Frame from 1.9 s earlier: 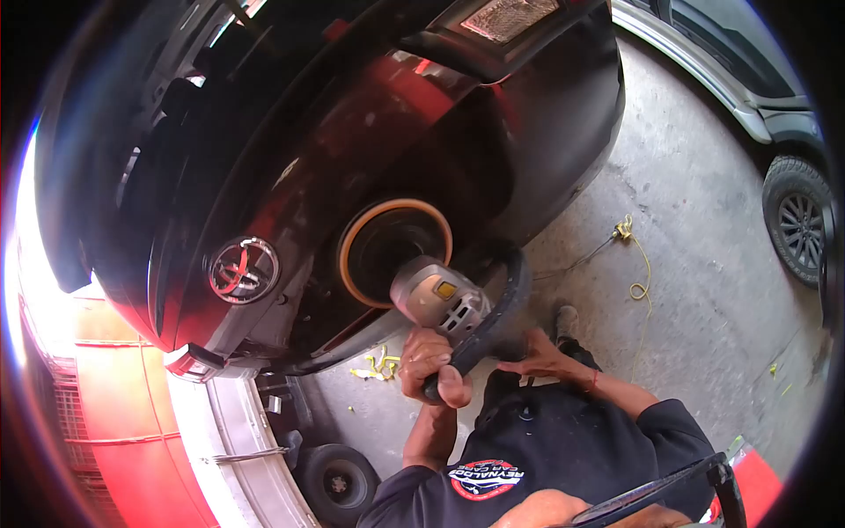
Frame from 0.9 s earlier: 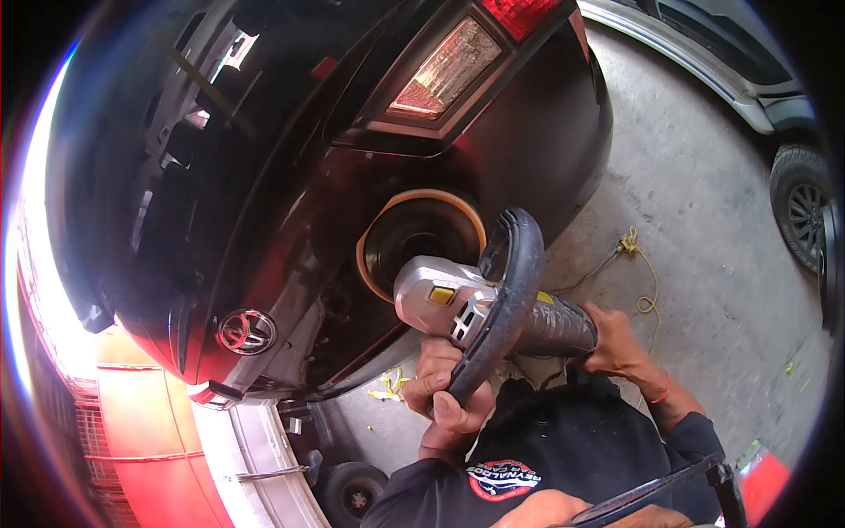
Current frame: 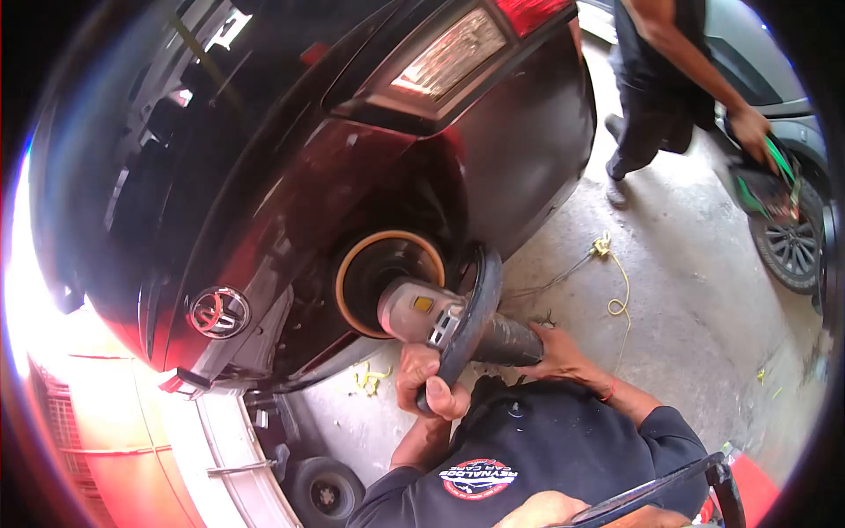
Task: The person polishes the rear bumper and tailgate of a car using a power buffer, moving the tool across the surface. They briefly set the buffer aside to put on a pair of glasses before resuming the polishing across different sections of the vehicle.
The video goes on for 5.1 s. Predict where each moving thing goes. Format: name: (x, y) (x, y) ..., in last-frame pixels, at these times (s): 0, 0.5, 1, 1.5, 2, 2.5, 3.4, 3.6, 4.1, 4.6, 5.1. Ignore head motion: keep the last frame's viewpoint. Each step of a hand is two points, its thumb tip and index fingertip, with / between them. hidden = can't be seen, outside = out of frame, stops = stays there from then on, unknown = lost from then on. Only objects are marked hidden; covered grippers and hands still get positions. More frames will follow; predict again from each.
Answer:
rotary power buffer with orange-rimmed pad: (436, 317) (483, 316) (439, 347) (424, 352) (425, 357) (468, 336) (428, 339) (425, 330) (416, 337) (466, 290) (494, 275)
left hand: (431, 383)/(426, 368) (506, 361)/(500, 347) (452, 396)/(439, 383) (430, 404)/(425, 391) (434, 405)/(430, 394) (463, 383)/(463, 372) (402, 397)/(402, 388) (402, 396)/(397, 386) (397, 400)/(391, 390) (445, 371)/(443, 359) (485, 350)/(488, 336)
right hand: (518, 369)/(522, 335) (522, 379)/(523, 343) (490, 399)/(497, 363) (456, 414)/(467, 383) (462, 421)/(469, 391) (477, 407)/(488, 382) (435, 402)/(445, 379) (440, 396)/(446, 375) (436, 396)/(441, 372) (467, 354)/(471, 335) (512, 351)/(519, 323)

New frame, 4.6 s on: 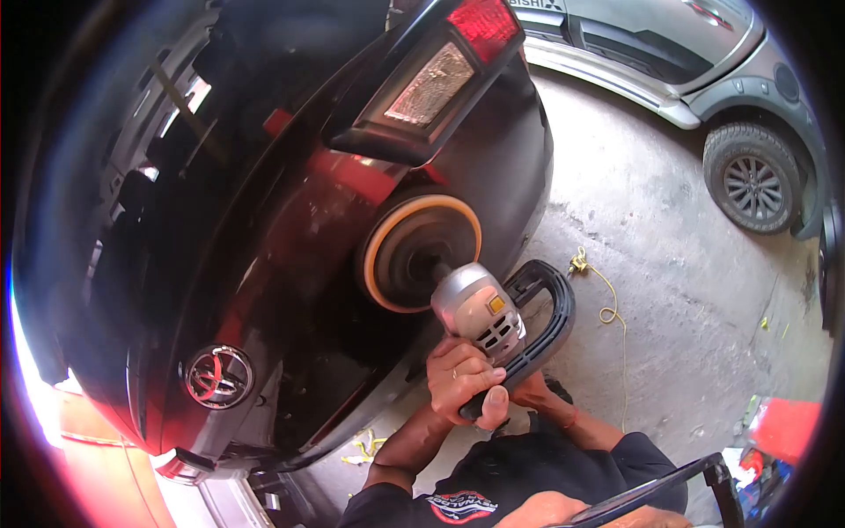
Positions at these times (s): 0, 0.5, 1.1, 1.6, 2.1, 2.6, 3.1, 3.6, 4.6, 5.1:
rotary power buffer with orange-rimmed pad: (483, 312) (507, 291) (516, 267) (470, 306) (497, 285) (444, 325) (411, 386) (437, 320) (445, 305) (444, 310)
left hand: (501, 388)/(497, 375) (537, 353)/(540, 336) (539, 344)/(535, 326) (477, 392)/(461, 373) (503, 372)/(493, 352) (452, 402)/(445, 389) (413, 450)/(404, 438) (407, 415)/(415, 388) (426, 408)/(419, 380) (423, 410)/(420, 379)
right hand: (490, 380)/(489, 360) (533, 365)/(533, 336) (557, 349)/(557, 317) (542, 372)/(540, 331) (566, 356)/(569, 318) (516, 401)/(511, 366) (493, 435)/(494, 398) (562, 380)/(563, 342) (560, 373)/(565, 333) (559, 367)/(559, 328)

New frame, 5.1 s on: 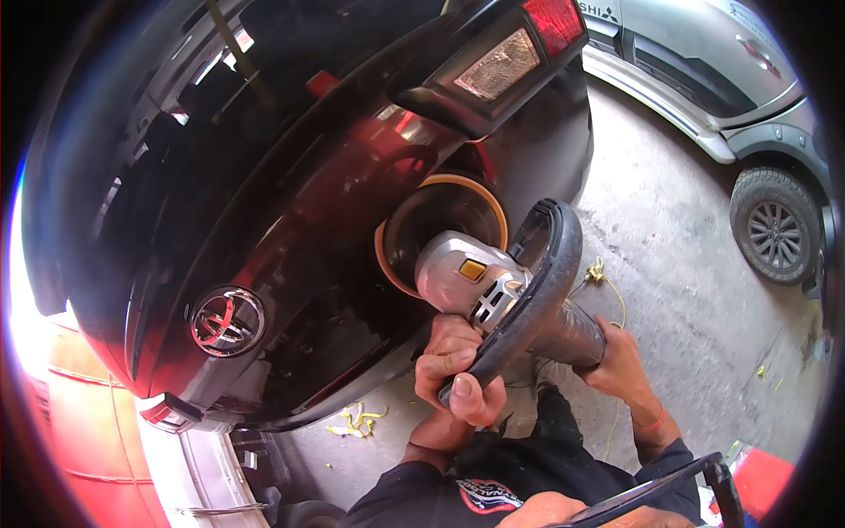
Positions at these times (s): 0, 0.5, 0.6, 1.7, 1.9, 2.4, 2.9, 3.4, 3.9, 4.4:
rotary power buffer with orange-rimmed pad: (483, 285) (472, 294) (472, 298) (400, 364) (366, 390) (469, 323) (339, 417) (410, 386) (441, 348) (307, 435)
left hand: (461, 382)/(461, 349) (470, 378)/(462, 350) (474, 379)/(465, 353) (412, 434)/(401, 417) (369, 456)/(365, 442) (488, 397)/(458, 363) (343, 479)/(346, 456) (414, 441)/(414, 427) (433, 418)/(429, 412) (289, 484)/(301, 475)
right hand: (578, 363)/(584, 325) (575, 365)/(575, 324) (571, 372)/(570, 332) (490, 402)/(492, 364) (464, 422)/(458, 385) (487, 400)/(497, 368) (407, 449)/(410, 429) (439, 439)/(437, 406) (463, 424)/(464, 395) (384, 449)/(377, 428)

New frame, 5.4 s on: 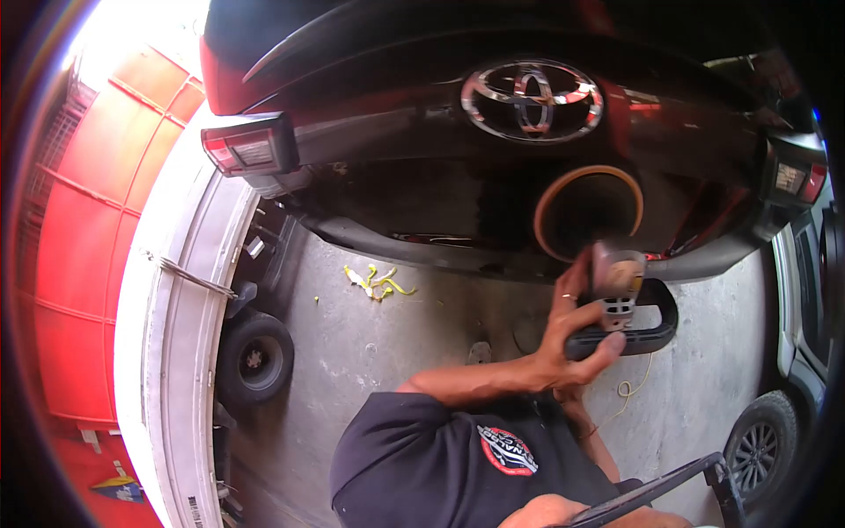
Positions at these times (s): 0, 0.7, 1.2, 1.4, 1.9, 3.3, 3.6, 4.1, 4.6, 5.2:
rotary power buffer with orange-rimmed pad: (615, 282) (397, 263) (562, 305) (645, 310) (532, 312) (524, 344) (574, 345) (631, 335) (519, 339) (616, 337)
left hand: (613, 343)/(602, 336) (349, 304)/(369, 307) (566, 354)/(557, 344) (650, 354)/(648, 342) (538, 360)/(530, 359) (553, 384)/(545, 374) (588, 383)/(584, 375) (617, 384)/(619, 375) (508, 385)/(513, 375) (615, 390)/(618, 378)
right hand: (549, 386)/(564, 362) (443, 334)/(448, 310) (520, 375)/(528, 352) (559, 381)/(567, 358) (525, 381)/(536, 357) (501, 381)/(508, 362) (565, 374)/(562, 356) (588, 360)/(597, 343) (546, 359)/(557, 339) (586, 362)/(598, 344)

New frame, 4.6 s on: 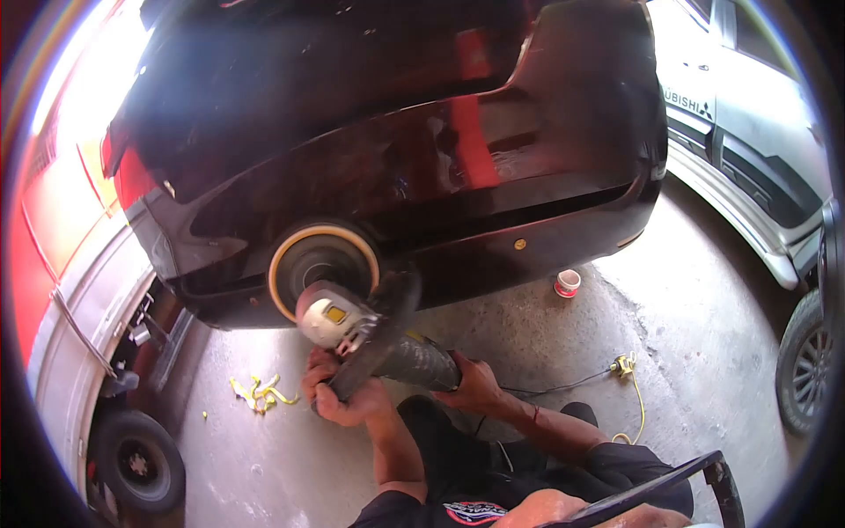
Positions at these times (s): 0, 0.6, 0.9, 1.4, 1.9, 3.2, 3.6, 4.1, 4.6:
rotary power buffer with orange-rimmed pad: (349, 325) (528, 277) (597, 246) (666, 212) (521, 277) (495, 290) (580, 236) (440, 216) (342, 248)
left hand: (320, 387)/(335, 372) (571, 322)/(562, 304) (652, 275)/(644, 263) (703, 231)/(704, 227) (586, 306)/(574, 298) (531, 326)/(523, 308) (614, 276)/(615, 262) (443, 249)/(440, 234) (269, 295)/(280, 279)
right hand: (437, 391)/(446, 354) (515, 379)/(524, 347) (569, 344)/(573, 318) (611, 318)/(613, 312) (519, 360)/(523, 328) (494, 375)/(494, 352) (524, 353)/(530, 336) (469, 349)/(480, 318) (434, 368)/(443, 307)

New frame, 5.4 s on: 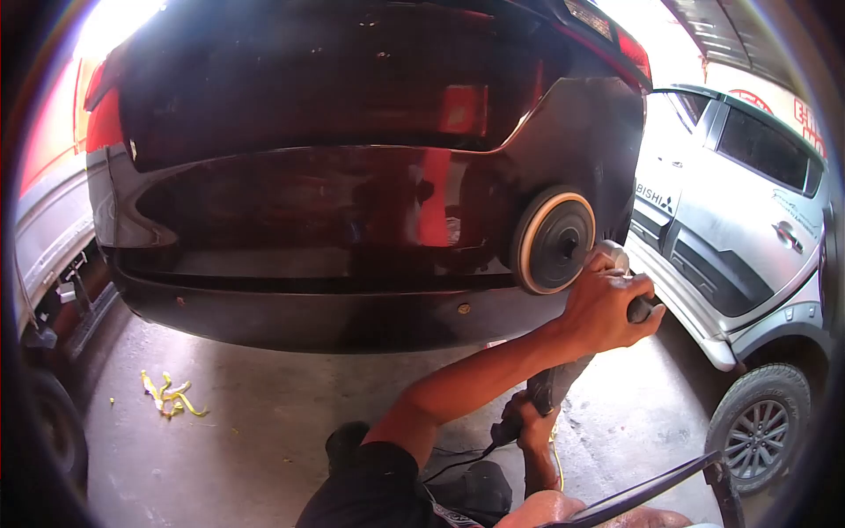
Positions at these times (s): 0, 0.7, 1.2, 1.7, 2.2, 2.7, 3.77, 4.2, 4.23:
rotary power buffer with orange-rimmed pad: (602, 267) (486, 301) (451, 305) (594, 270) (405, 265) (220, 259) (269, 263) (186, 290) (190, 291)
left hand: (659, 306)/(645, 291) (531, 356)/(519, 348) (491, 369)/(482, 352) (648, 307)/(634, 304) (389, 347)/(374, 337) (121, 307)/(135, 299) (203, 330)/(205, 315) (106, 329)/(117, 324) (112, 333)/(123, 327)
right hand: (517, 400)/(520, 398) (451, 441)/(462, 419) (438, 442)/(447, 403) (507, 402)/(509, 399) (393, 417)/(408, 389) (306, 405)/(338, 325) (325, 409)/(353, 351) (268, 412)/(289, 344) (272, 417)/(295, 349)

